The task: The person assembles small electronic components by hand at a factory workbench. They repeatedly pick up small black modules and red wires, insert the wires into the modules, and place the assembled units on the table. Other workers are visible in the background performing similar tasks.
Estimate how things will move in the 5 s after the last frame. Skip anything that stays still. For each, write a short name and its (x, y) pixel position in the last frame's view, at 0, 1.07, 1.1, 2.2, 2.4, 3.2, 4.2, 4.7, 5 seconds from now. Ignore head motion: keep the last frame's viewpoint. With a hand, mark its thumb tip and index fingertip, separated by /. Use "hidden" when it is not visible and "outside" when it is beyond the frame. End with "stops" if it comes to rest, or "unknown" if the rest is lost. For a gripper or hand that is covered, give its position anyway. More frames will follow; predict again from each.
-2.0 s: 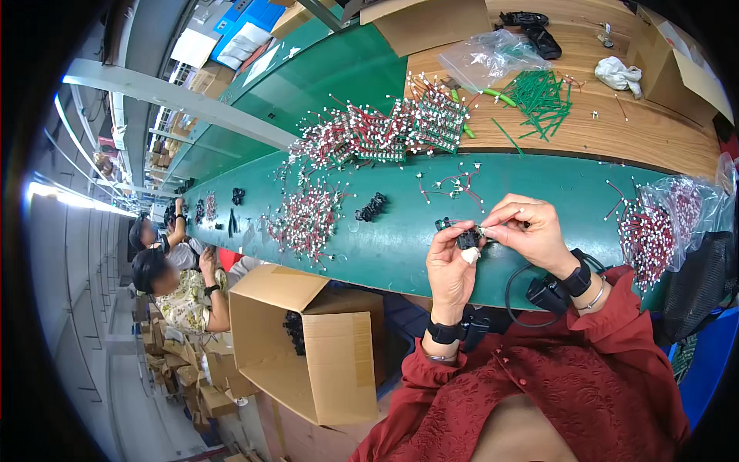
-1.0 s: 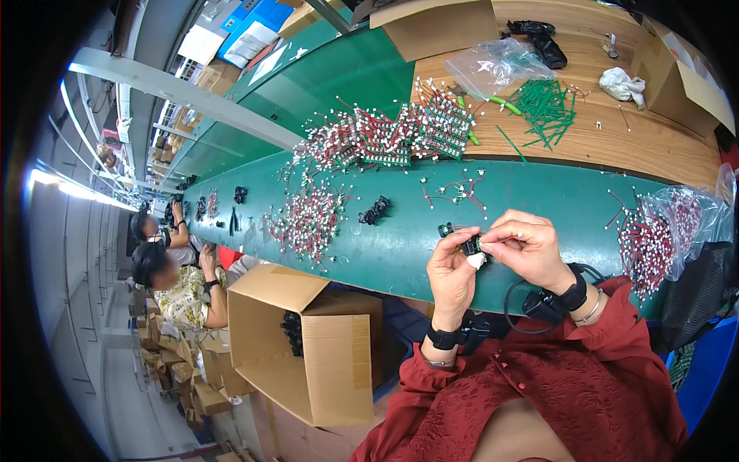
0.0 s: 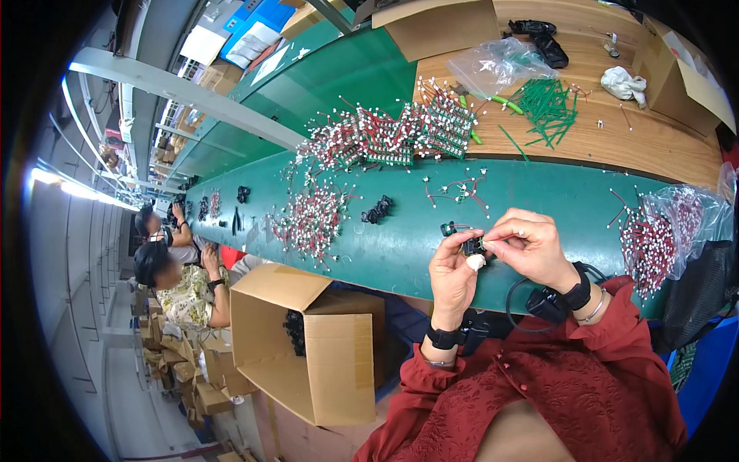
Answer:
small black plastic module: (472, 246) (476, 252) (477, 251) (474, 255) (474, 255) (474, 258) (468, 265) (483, 242) (475, 247)
left hand: (480, 263)/(467, 235) (486, 265)/(469, 236) (484, 264)/(467, 236) (478, 272)/(465, 244) (479, 270)/(466, 246) (478, 273)/(469, 250) (478, 276)/(464, 253) (465, 254)/(465, 237) (463, 255)/(464, 237)
right hand: (490, 244)/(487, 239) (488, 247)/(486, 244) (489, 247)/(486, 244) (491, 256)/(487, 249) (493, 256)/(489, 251) (490, 253)/(486, 250) (483, 264)/(483, 260) (494, 234)/(487, 235) (488, 253)/(489, 247)

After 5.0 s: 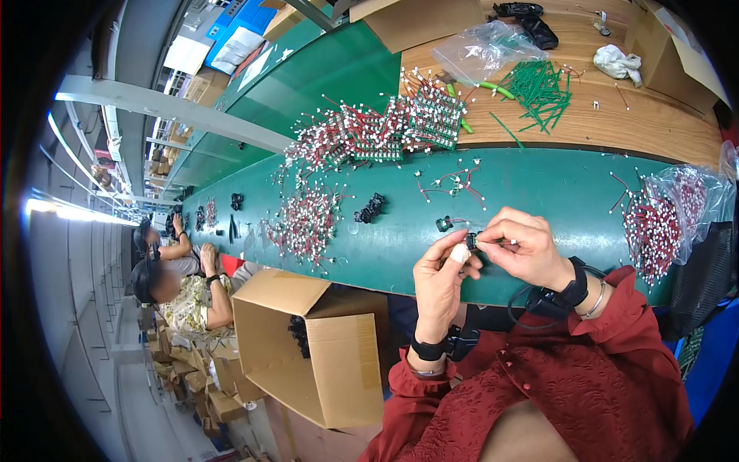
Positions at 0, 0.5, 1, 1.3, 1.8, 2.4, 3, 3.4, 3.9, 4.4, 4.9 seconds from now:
small black plastic module: (472, 241) (467, 244) (459, 245) (460, 244) (461, 246) (465, 247) (464, 254) (461, 257) (442, 257) (459, 255) (459, 258)
metal tweezers: hidden (511, 218) (472, 239) (469, 240) (470, 239) (474, 242) (483, 246) (481, 249) (474, 242) (470, 251) (470, 254)
tiny circuit board with red wire: hidden (471, 255) (471, 258) (476, 258) (477, 258) (481, 260) (481, 264) (480, 267) (454, 261) (470, 263) (473, 256)
left hand: (461, 250)/(461, 232) (455, 249)/(456, 235) (451, 250)/(449, 239) (454, 249)/(453, 239) (455, 250)/(454, 240) (459, 253)/(458, 242) (462, 263)/(459, 252) (458, 260)/(457, 253) (442, 255)/(439, 250) (451, 258)/(452, 242) (455, 265)/(452, 246)
right hand: (486, 248)/(487, 241) (494, 221)/(483, 209) (484, 245)/(471, 229) (487, 242)/(473, 230) (486, 245)/(479, 233) (486, 245)/(479, 235) (483, 249)/(476, 249) (480, 252)/(475, 253) (481, 248)/(478, 246) (481, 260)/(473, 249) (481, 260)/(473, 250)

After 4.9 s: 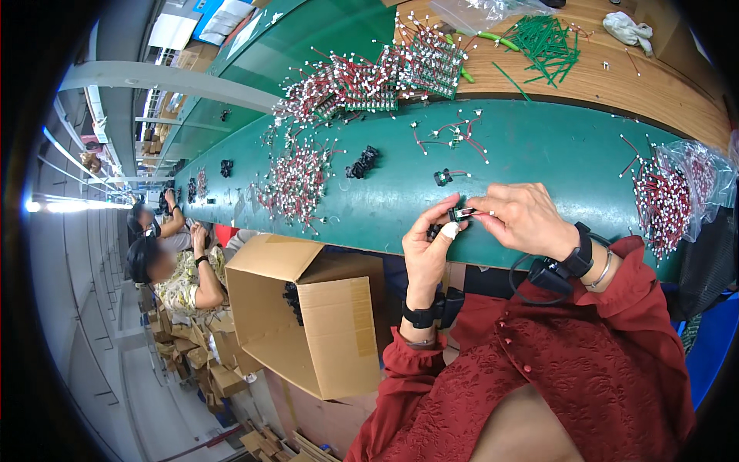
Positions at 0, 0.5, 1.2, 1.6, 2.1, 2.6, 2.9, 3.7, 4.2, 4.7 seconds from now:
small black plastic module: (460, 215) (464, 223) (456, 218) (461, 214) (424, 209) (427, 173) stops
small black plastic module: hidden hidden hidden hidden hidden hidden hidden (465, 218) (481, 217) (483, 213)
metal tweezers: (471, 211) hidden hidden hidden (464, 197) (490, 147) (474, 146) (507, 195) (513, 185) (517, 183)
tiny circuit board with red wire: (475, 213) (477, 222) hidden hidden (447, 207) (418, 158) stops
tiny circuit board with red wire: hidden hidden hidden hidden (456, 140) (456, 140) (456, 142) (474, 195) (489, 195) (499, 182)
left hand: (455, 223)/(451, 203) (459, 232)/(455, 215) (450, 223)/(449, 208) (459, 220)/(458, 203) (423, 216)/(416, 198) (426, 186)/(415, 167) (425, 188)/(427, 181) (462, 193)/(466, 184) (475, 191)/(487, 187) (479, 188)/(488, 185)
right hand: (483, 218)/(474, 207) (487, 227)/(481, 218) (480, 223)/(469, 212) (486, 215)/(475, 206) (482, 199)/(475, 190) (491, 159)/(493, 150) (487, 152)/(493, 148) (512, 207)/(514, 198) (504, 199)/(499, 181) (508, 186)/(506, 177)

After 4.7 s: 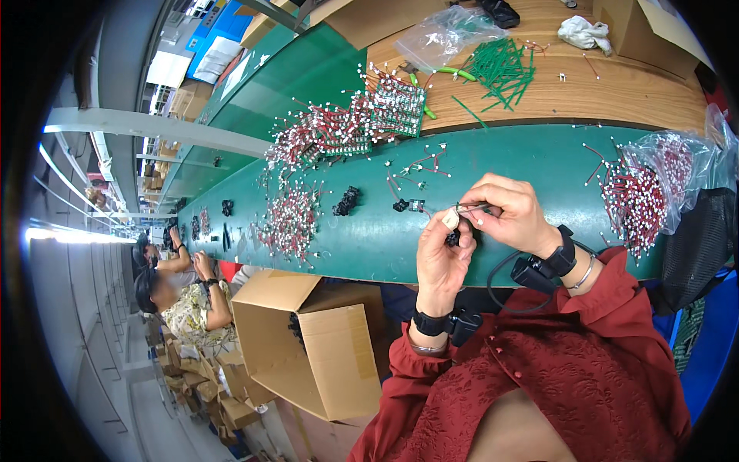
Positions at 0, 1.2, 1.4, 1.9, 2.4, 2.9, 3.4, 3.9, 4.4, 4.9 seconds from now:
small black plastic module: (453, 238) (451, 232) (452, 233) (454, 235) (460, 218) (453, 226) (435, 238) (446, 238) stops
metal tweezers: (478, 208) (482, 217) (483, 218) (478, 227) (476, 230) (476, 231) (459, 215) (455, 233) stops
tiny circuit board with red wire: (460, 210) (459, 227) (460, 227) (463, 233) (477, 195) (459, 239) (440, 260) (454, 257) (457, 260) (455, 267)
left hand: (446, 216)/(455, 213) (458, 246)/(442, 219) (460, 248)/(442, 220) (464, 247)/(450, 222) (449, 232)/(443, 209) (445, 230)/(445, 218) (427, 244)/(426, 233) (437, 246)/(434, 234) (440, 247)/(438, 236) (438, 252)/(437, 239)
right hand: (470, 212)/(467, 204) (466, 228)/(464, 222) (466, 230)/(465, 224) (472, 235)/(470, 228) (471, 209)/(470, 215) (463, 239)/(460, 230) (464, 225)/(460, 212) (462, 239)/(458, 229) (470, 238)/(458, 229) (464, 240)/(456, 234)

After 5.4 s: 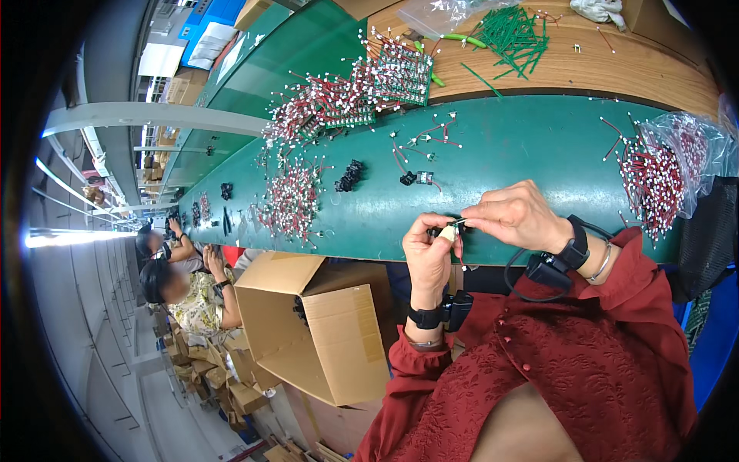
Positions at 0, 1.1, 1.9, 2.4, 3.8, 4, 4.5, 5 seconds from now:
small black plastic module: (457, 226) (455, 214) (464, 224) (441, 215) (424, 170) stops
small black plastic module: (434, 232) (436, 229) (445, 237) (424, 230) (467, 214) (467, 211) (464, 202) (462, 204)
metal tweezers: (464, 219) (468, 211) (472, 206) (475, 202) (489, 168) (498, 171) (511, 163) (503, 175)
tiny circuit board with red wire: (460, 253) (467, 215) (483, 223) (461, 224) (420, 196) stops
tiny circuit board with red wire: (428, 156) (428, 156) (428, 156) (428, 156) (472, 183) (476, 183) (482, 179) (479, 187)
left hand: (446, 232)/(445, 223) (453, 226)/(446, 204) (465, 234)/(460, 216) (440, 224)/(432, 203) (460, 187)/(473, 185) (464, 187)/(474, 184) (464, 217)/(466, 171) (469, 204)/(463, 175)
right hand: (474, 223)/(470, 216) (479, 218)/(474, 209) (487, 226)/(483, 221) (482, 209)/(476, 199) (475, 190)/(464, 177) (480, 189)/(472, 181) (490, 176)/(487, 169) (484, 189)/(484, 184)

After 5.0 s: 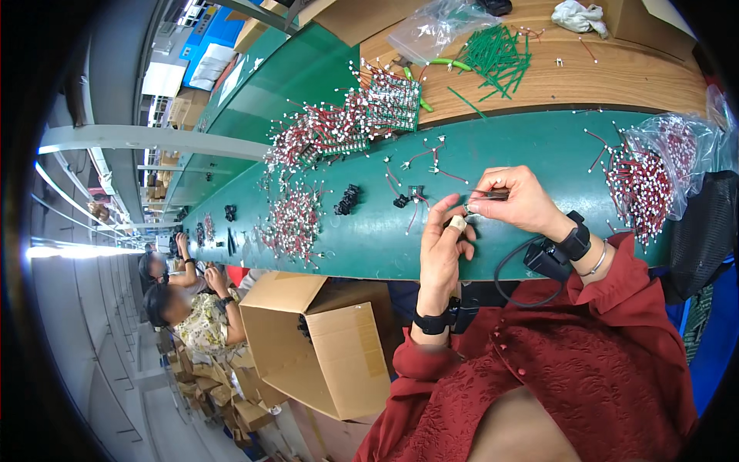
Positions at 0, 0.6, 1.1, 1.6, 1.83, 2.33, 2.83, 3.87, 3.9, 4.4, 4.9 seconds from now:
metal tweezers: (491, 194) (487, 206) (491, 198) (494, 197) (489, 201) (488, 204) (486, 211) (494, 205) (492, 206) (462, 215) (464, 215)
tiny circuit board with red wire: (468, 207) (468, 212) (468, 210) (468, 211) (469, 209) (468, 213) (467, 218) hidden hidden (465, 233) (467, 238)
left hand: (460, 223)/(454, 195) (463, 227)/(460, 196) (437, 221)/(452, 202) (442, 230)/(451, 207) (449, 234)/(446, 212) (461, 235)/(445, 210) (463, 238)/(447, 217) (438, 223)/(436, 212) (437, 224)/(435, 213) (445, 229)/(444, 216) (444, 235)/(445, 217)
right hand: (472, 209)/(472, 204) (474, 219)/(473, 212) (473, 212)/(475, 207) (476, 216)/(477, 211) (471, 218)/(475, 213) (471, 219)/(475, 215) (468, 223)/(473, 221) (476, 213)/(473, 210) (478, 206)/(474, 204) (474, 218)/(471, 210) (478, 220)/(470, 212)

